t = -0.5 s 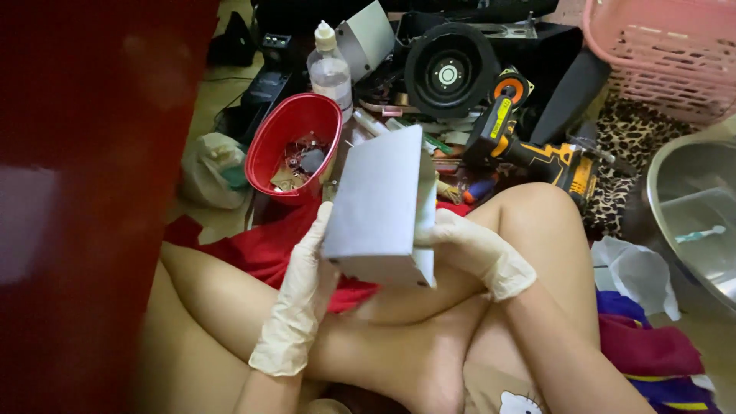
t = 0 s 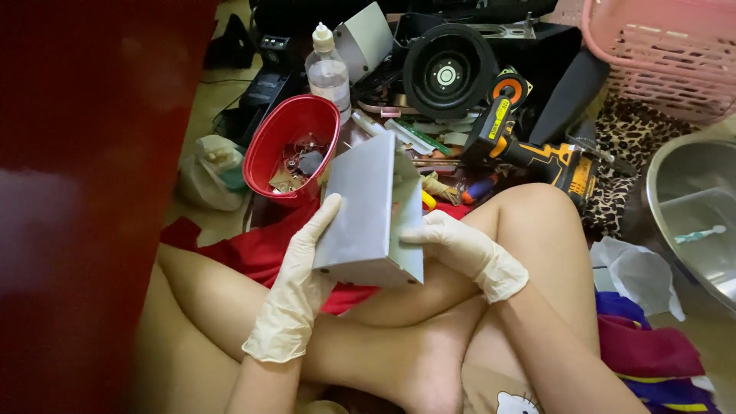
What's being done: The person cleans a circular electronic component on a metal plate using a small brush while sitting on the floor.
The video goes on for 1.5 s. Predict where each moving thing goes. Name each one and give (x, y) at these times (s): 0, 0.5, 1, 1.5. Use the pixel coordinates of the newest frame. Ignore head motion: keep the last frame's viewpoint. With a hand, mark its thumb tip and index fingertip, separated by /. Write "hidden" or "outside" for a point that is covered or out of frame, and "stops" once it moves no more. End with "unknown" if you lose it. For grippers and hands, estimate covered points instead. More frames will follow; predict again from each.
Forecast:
gray open speaker enclosure box: (370, 212) (351, 206) (445, 153) (463, 197)
left hand: (335, 196)/(343, 207) (325, 193)/(327, 205) (429, 147)/(432, 161) (438, 228)/(442, 139)
right hand: (403, 234)/(399, 238) (427, 192)/(386, 224) (482, 170)/(471, 168) (487, 231)/(474, 173)

